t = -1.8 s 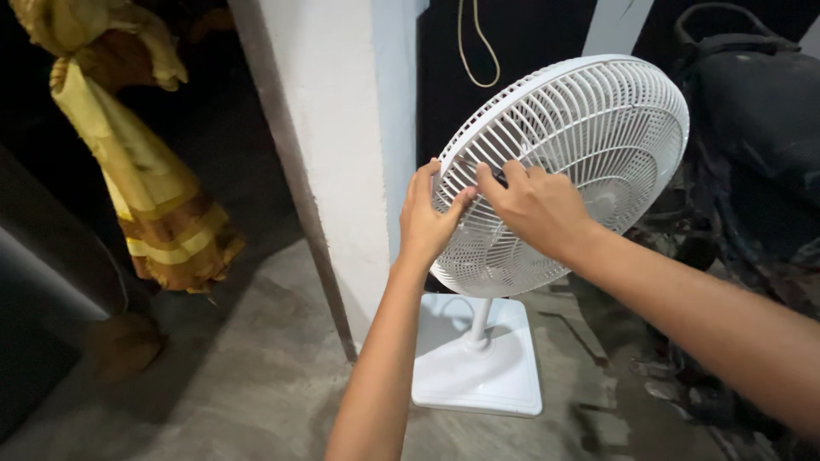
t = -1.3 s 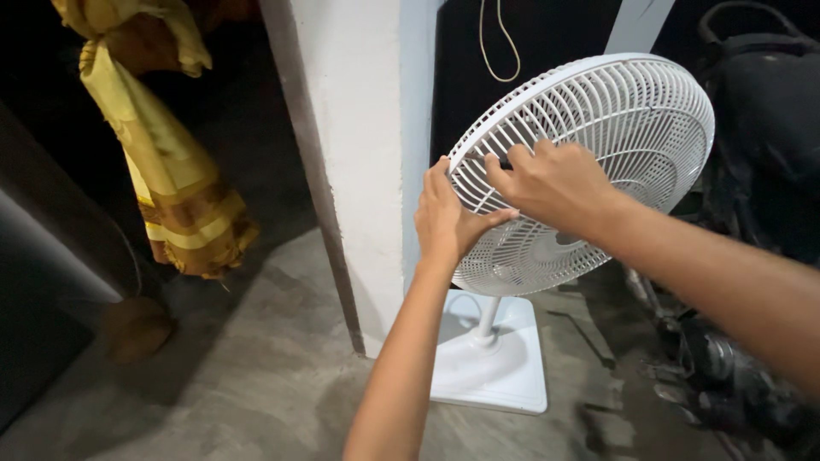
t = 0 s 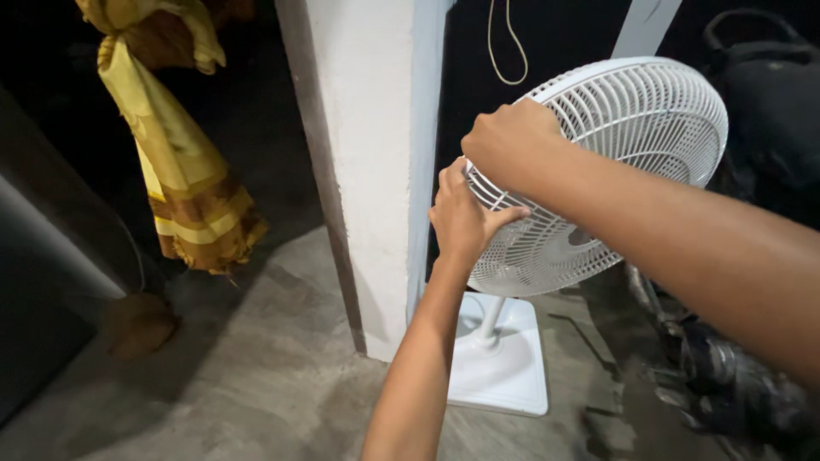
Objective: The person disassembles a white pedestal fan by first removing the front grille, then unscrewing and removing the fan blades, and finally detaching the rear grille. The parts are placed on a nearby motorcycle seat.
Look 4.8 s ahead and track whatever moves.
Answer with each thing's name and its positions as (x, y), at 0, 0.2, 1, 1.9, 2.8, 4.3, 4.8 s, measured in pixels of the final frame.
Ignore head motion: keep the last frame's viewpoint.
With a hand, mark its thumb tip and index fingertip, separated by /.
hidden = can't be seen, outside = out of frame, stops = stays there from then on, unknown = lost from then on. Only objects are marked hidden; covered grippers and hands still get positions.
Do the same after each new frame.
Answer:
white front fan grille: (605, 186) (603, 182) (599, 186) (621, 212) (714, 285) (698, 288) (785, 326)
black-handled screwdriver: hidden hidden hidden (602, 194) outside outside outside
white pedestal fan with rear grille: (538, 224) (546, 226) (537, 226) (568, 192) (568, 192) (575, 219) (567, 230)
left hand: (527, 214)/(464, 158) (514, 212)/(461, 158) (523, 211)/(467, 150) (528, 261)/(477, 205) (626, 386)/(596, 343) (506, 118)/(534, 83) (504, 138)/(529, 80)
right hand: (504, 173)/(504, 161) (511, 187)/(506, 163) (501, 155)/(497, 149) (570, 228)/(606, 184) outside/(814, 276) (803, 353)/outside (793, 341)/(819, 269)

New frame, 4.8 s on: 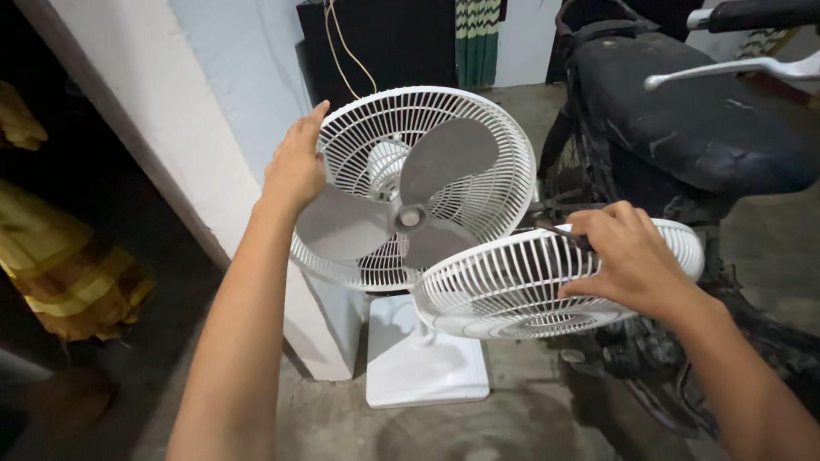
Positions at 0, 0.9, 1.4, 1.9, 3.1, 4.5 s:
white front fan grille: (557, 282) (528, 252) (483, 235) (446, 181) (527, 199) (685, 148)
black-handled screwdriver: (577, 238) (692, 415) outside (703, 438) (738, 399) (788, 285)
left hand: (316, 158)/(323, 102) (322, 291)/(364, 311) (282, 409)/(265, 330) outside/(186, 363) (416, 317)/(366, 262) (577, 219)/(539, 185)
right hand: (566, 294)/(572, 228) (617, 408)/(698, 390) (642, 458)/(761, 452) (671, 415)/(694, 399) (735, 361)/(713, 333) (786, 244)/(793, 240)

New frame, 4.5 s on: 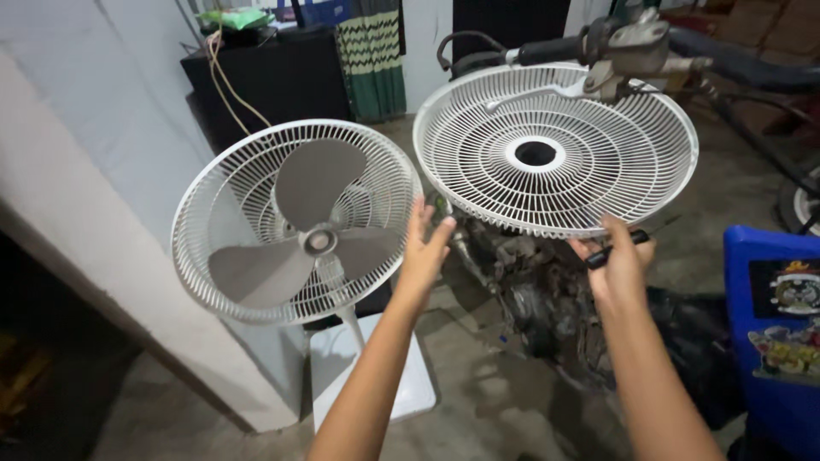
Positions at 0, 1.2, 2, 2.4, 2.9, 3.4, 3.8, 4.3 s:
white front fan grille: (548, 151) (458, 126) stops
black-handled screwdriver: (615, 250) (570, 221) (363, 282) (319, 307) (282, 247) (289, 251) (298, 246) (297, 247)
left hand: (449, 223)/(417, 198) (467, 226)/(455, 207) (315, 289)/(319, 274) (319, 299)/(332, 289) (292, 249)/(272, 232) (302, 239)/(292, 245) (308, 239)/(292, 256) (308, 238)/(296, 257)
right hand: (606, 218)/(613, 214) (582, 188)/(581, 196) (357, 291)/(360, 259) (333, 318)/(329, 307) (314, 252)/(326, 243) (316, 240)/(325, 234) (313, 242)/(321, 235) (313, 244)/(312, 236)

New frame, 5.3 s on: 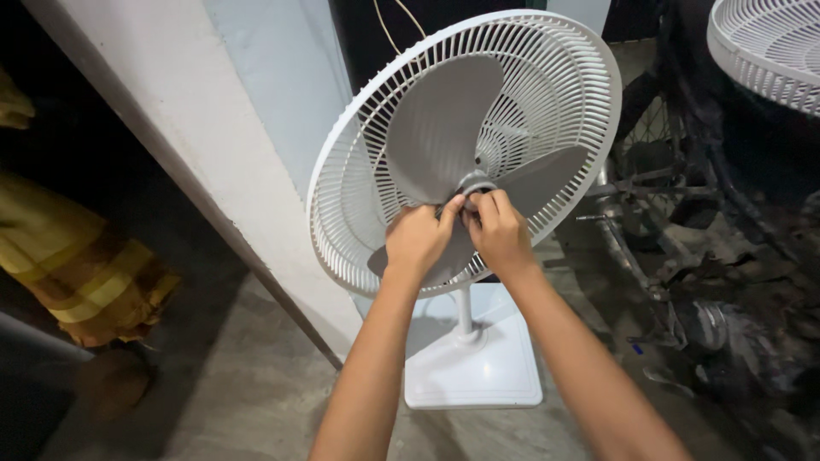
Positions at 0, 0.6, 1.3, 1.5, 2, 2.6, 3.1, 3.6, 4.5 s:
right hand: (467, 213)/(473, 201) (497, 200)/(483, 226) (464, 221)/(488, 204) (472, 212)/(483, 215) (471, 217)/(488, 194) (476, 219)/(483, 195) (478, 221)/(482, 197) (474, 225)/(488, 207) (474, 218)/(478, 196)

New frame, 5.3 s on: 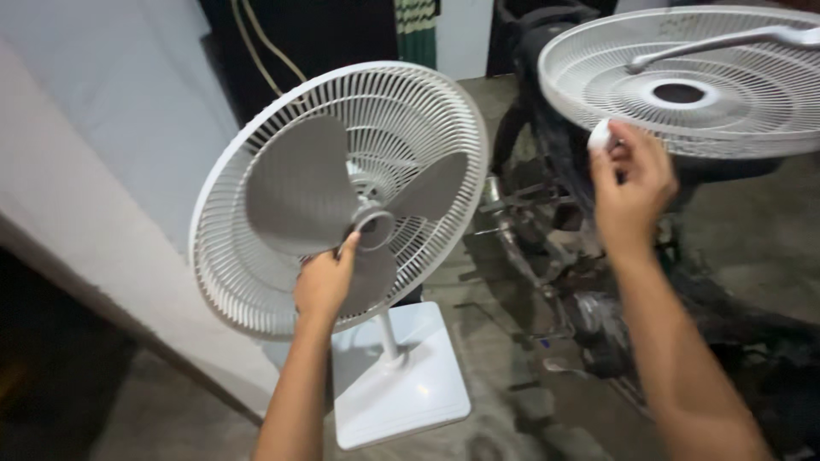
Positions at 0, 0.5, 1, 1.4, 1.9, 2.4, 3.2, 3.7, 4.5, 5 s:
grey three-blade fan propeller: (373, 228) (374, 219) (373, 221) (376, 224) (373, 222) (377, 235) (379, 246) (393, 259) (418, 272) (396, 281)
black-handled screwdriver: (341, 248) (343, 244) (342, 246) (349, 253) (346, 264) (353, 275) hidden hidden (278, 377) (270, 396)
small white blade cap nut: (600, 136) (688, 94) (662, 107) (643, 120) stops
left hand: (353, 236)/(338, 246) (356, 232)/(339, 246) (354, 233)/(337, 242) (367, 252)/(357, 245) (369, 276)/(366, 266) (368, 291)/(359, 280) (352, 302)/(337, 273) (350, 275)/(337, 262) (249, 327)/(275, 309) (268, 344)/(271, 334)
right hand: (598, 150)/(612, 128) (691, 98)/(710, 84) (660, 109)/(673, 101) (431, 232)/(441, 210) (345, 247)/(386, 196) (351, 246)/(374, 213) (353, 261)/(371, 230) (366, 273)/(386, 239) (389, 296)/(388, 263) (370, 318)/(346, 297)

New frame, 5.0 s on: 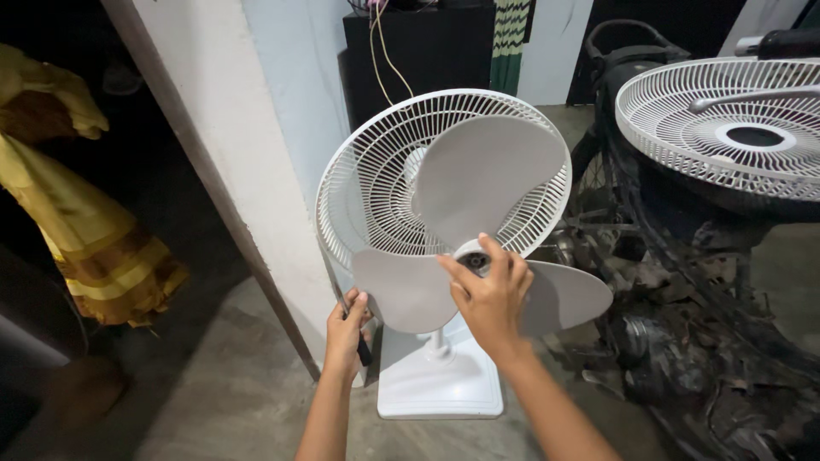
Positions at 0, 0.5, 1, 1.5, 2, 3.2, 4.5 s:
grey three-blade fan propeller: (477, 262) (471, 262) (472, 259) (470, 274) (504, 294) outside (757, 149)
black-handled screwdriver: (357, 337) (354, 339) (357, 322) (357, 323) (357, 338) outside (640, 136)
left hand: (364, 295)/(364, 290) (361, 299)/(363, 298) (359, 289)/(362, 294) (356, 297)/(362, 298) (365, 307)/(370, 312) outside (649, 138)/(628, 146)
right hand: (454, 283)/(441, 260) (449, 281)/(438, 259) (447, 272)/(457, 242) (548, 273)/(581, 243) (618, 322)/(615, 318) outside outside

